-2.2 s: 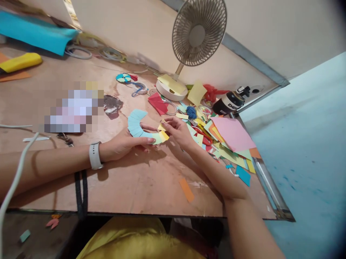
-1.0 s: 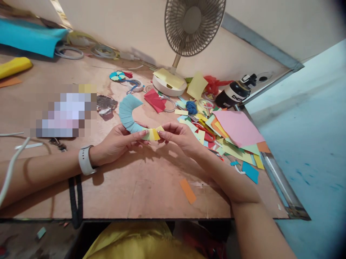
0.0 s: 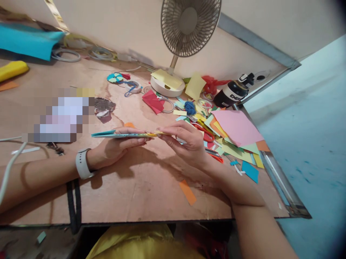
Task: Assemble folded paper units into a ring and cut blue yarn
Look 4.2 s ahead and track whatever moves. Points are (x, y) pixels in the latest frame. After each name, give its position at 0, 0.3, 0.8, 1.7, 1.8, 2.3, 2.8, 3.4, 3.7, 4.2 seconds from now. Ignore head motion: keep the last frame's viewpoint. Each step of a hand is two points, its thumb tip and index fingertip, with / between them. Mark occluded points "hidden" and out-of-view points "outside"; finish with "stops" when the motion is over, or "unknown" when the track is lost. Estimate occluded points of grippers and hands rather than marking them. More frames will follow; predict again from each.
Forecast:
left hand: (148, 139)/(153, 137) (149, 139)/(153, 138) (149, 139)/(153, 138) (146, 139)/(149, 137) (147, 139)/(150, 137) (149, 138)/(152, 140) (150, 138)/(153, 139) (150, 143)/(148, 144) (150, 141)/(149, 142) (150, 142)/(151, 143)
right hand: (161, 137)/(155, 133) (163, 138)/(155, 133) (162, 138)/(155, 134) (162, 138)/(153, 136) (162, 140)/(153, 138) (164, 142)/(156, 138) (164, 139)/(158, 138) (157, 135)/(152, 134) (159, 134)/(153, 131) (154, 140)/(153, 136)

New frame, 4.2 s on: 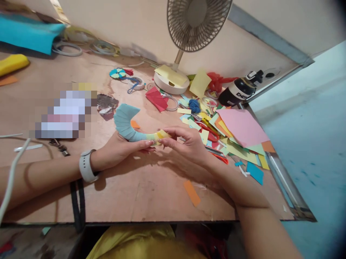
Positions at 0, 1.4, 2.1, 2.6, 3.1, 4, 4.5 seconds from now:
curved chain of blue and green folded paper units: (127, 131) (133, 135) (132, 133) (132, 126) (131, 125) (131, 127) (128, 130)
orange folded paper unit: (135, 124) (164, 130) (172, 132) (175, 127) (176, 128) (179, 131) (178, 135)
deep yellow folded paper unit: (159, 135) (162, 143) (162, 139) (159, 135) (159, 136) stops
left hand: (155, 142)/(155, 143) (155, 143)/(155, 135) (156, 145)/(154, 132) (153, 139)/(151, 130) (153, 139)/(152, 130) (153, 139)/(153, 132) (154, 141)/(154, 134)
right hand: (159, 139)/(157, 135) (166, 133)/(163, 128) (169, 126)/(167, 122) (172, 134)/(167, 123) (175, 123)/(170, 128) (178, 127)/(171, 126) (176, 135)/(172, 133)

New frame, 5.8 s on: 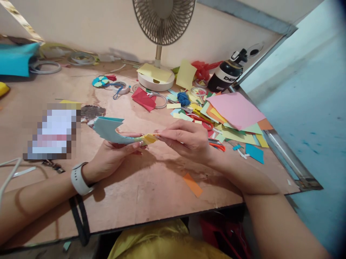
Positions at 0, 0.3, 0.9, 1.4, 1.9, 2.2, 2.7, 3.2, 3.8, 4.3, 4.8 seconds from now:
curved chain of blue and green folded paper units: (115, 136) (119, 137) (120, 139) (126, 133) (128, 136) (133, 136) (134, 140) (135, 144) (137, 147) (138, 148) (137, 143)
pale yellow folded paper unit: (152, 137) (156, 140) (154, 139) (156, 128) (154, 123) (159, 126) (158, 122) (157, 125) (154, 131) (155, 131) (154, 138)
orange folded paper unit: (156, 135) (156, 135) (154, 134) (158, 124) (154, 118) (158, 122) (156, 118) (154, 121) (151, 127) (152, 127) (152, 134)
deep yellow folded paper unit: (149, 139) (152, 143) (151, 142) (154, 133) (154, 127) (158, 129) (158, 126) (157, 128) (156, 135) (156, 136) (154, 140)
left hand: (143, 143)/(142, 135) (144, 147)/(146, 143) (148, 145)/(148, 145) (137, 132)/(142, 127) (137, 132)/(131, 118) (144, 147)/(121, 107) (143, 152)/(135, 119) (144, 156)/(139, 124) (145, 160)/(145, 131) (148, 158)/(144, 121) (139, 138)/(145, 132)
right hand: (161, 139)/(154, 137) (155, 139)/(152, 137) (154, 136)/(151, 136) (152, 132)/(154, 135) (150, 137)/(157, 113) (152, 137)/(156, 111) (149, 147)/(157, 111) (150, 151)/(151, 114) (150, 145)/(148, 121) (152, 137)/(152, 125) (156, 134)/(155, 133)

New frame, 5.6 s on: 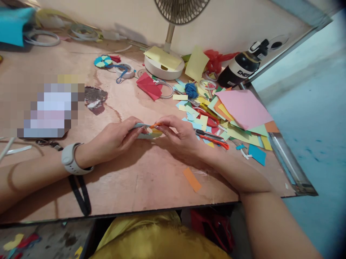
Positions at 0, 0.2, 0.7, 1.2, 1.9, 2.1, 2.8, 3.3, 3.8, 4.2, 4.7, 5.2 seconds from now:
curved chain of blue and green folded paper units: (142, 133) (141, 133) (140, 129) (135, 112) (136, 120) (136, 123) (134, 121) (132, 119) (124, 108) (122, 107) (122, 112) (121, 114)
pale yellow folded paper unit: (157, 129) (157, 129) (160, 127) (156, 123) (157, 134) (159, 137) (156, 135) (157, 135) (163, 129) (162, 127) (156, 126) (156, 128)
orange folded paper unit: (154, 126) (155, 124) (161, 120) (159, 120) (160, 131) (161, 134) (161, 135) (165, 132) (171, 127) (168, 122) (164, 122) (165, 123)
deep yellow folded paper unit: (156, 132) (157, 132) (158, 132) (153, 126) (153, 137) (154, 140) (152, 138) (151, 136) (155, 130) (151, 139) stops
left hand: (141, 131)/(144, 132) (143, 129)/(147, 119) (147, 133)/(148, 110) (142, 119)/(144, 113) (148, 133)/(152, 136) (149, 136)/(151, 140) (150, 139)/(148, 141) (151, 136)/(149, 139) (144, 124)/(144, 126) (144, 123)/(146, 121) (147, 129)/(150, 127) (147, 133)/(150, 132)
right hand: (159, 127)/(154, 127) (158, 126)/(155, 126) (158, 123)/(159, 122) (158, 119)/(163, 125) (154, 126)/(158, 134) (155, 124)/(160, 134) (154, 127)/(162, 135) (153, 132)/(156, 138) (155, 127)/(161, 134) (161, 129)/(158, 119) (156, 124)/(160, 124) (157, 126)/(160, 126)

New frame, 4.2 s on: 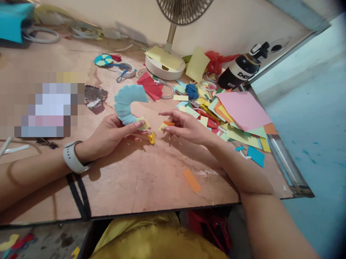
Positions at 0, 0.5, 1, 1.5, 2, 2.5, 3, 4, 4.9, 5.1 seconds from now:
curved chain of blue and green folded paper units: (123, 107) (123, 112) (121, 114) (122, 115) (121, 116) (123, 116) (122, 115) (123, 113) (129, 117) (130, 118)
pale yellow folded paper unit: (163, 127) (157, 126) (157, 129) (157, 130) (156, 130) (156, 130) (155, 131) stops
orange folded paper unit: (169, 123) (165, 123) (166, 124) (165, 124) (165, 124) (165, 124) (164, 124) (165, 125) (158, 126) (158, 127)
left hand: (145, 124)/(147, 122) (148, 129)/(151, 127) (148, 134)/(151, 133) (149, 134)/(152, 134) (148, 136)/(151, 135) (148, 136)/(150, 135) (148, 136)/(151, 137) (148, 134)/(152, 135) (152, 139)/(154, 144) (152, 140)/(152, 145)
right hand: (162, 129)/(158, 120) (157, 125)/(161, 125) (158, 127)/(161, 127) (159, 128)/(161, 127) (159, 128)/(161, 127) (157, 128)/(158, 127) (156, 128)/(157, 127) (156, 131)/(157, 128) (155, 130)/(153, 132) (154, 130)/(156, 136)

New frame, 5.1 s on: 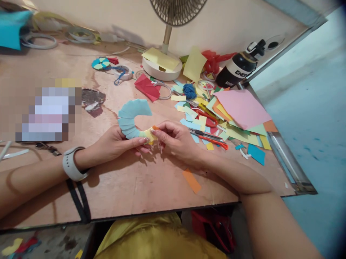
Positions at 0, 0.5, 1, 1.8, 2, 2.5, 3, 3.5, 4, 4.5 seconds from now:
curved chain of blue and green folded paper units: (127, 120) (130, 124) (132, 128) (112, 107) (109, 108) (117, 113) (123, 117) (123, 119) stops
pale yellow folded paper unit: (151, 134) (153, 136) (152, 139) (141, 115) (141, 115) (145, 123) (147, 129) (148, 132) stops
orange folded paper unit: (155, 128) (155, 131) (150, 122) (143, 109) (142, 109) (147, 118) (150, 127) (151, 129) stops
deep yellow folded paper unit: (151, 143) (151, 143) (151, 143) (151, 143) (152, 137) (157, 126) (159, 120) (156, 126) stops
left hand: (149, 141)/(150, 146) (151, 144)/(150, 149) (151, 147)/(149, 153) (140, 123)/(141, 130) (139, 122)/(140, 125) (143, 127)/(146, 124) (146, 134)/(142, 139) (147, 137)/(144, 142) stops
right hand: (151, 132)/(154, 137) (151, 133)/(156, 142) (149, 137)/(154, 145) (148, 136)/(155, 132) (149, 143)/(153, 136) (154, 128)/(160, 126) (159, 125)/(158, 110) (159, 128)/(154, 125) stops

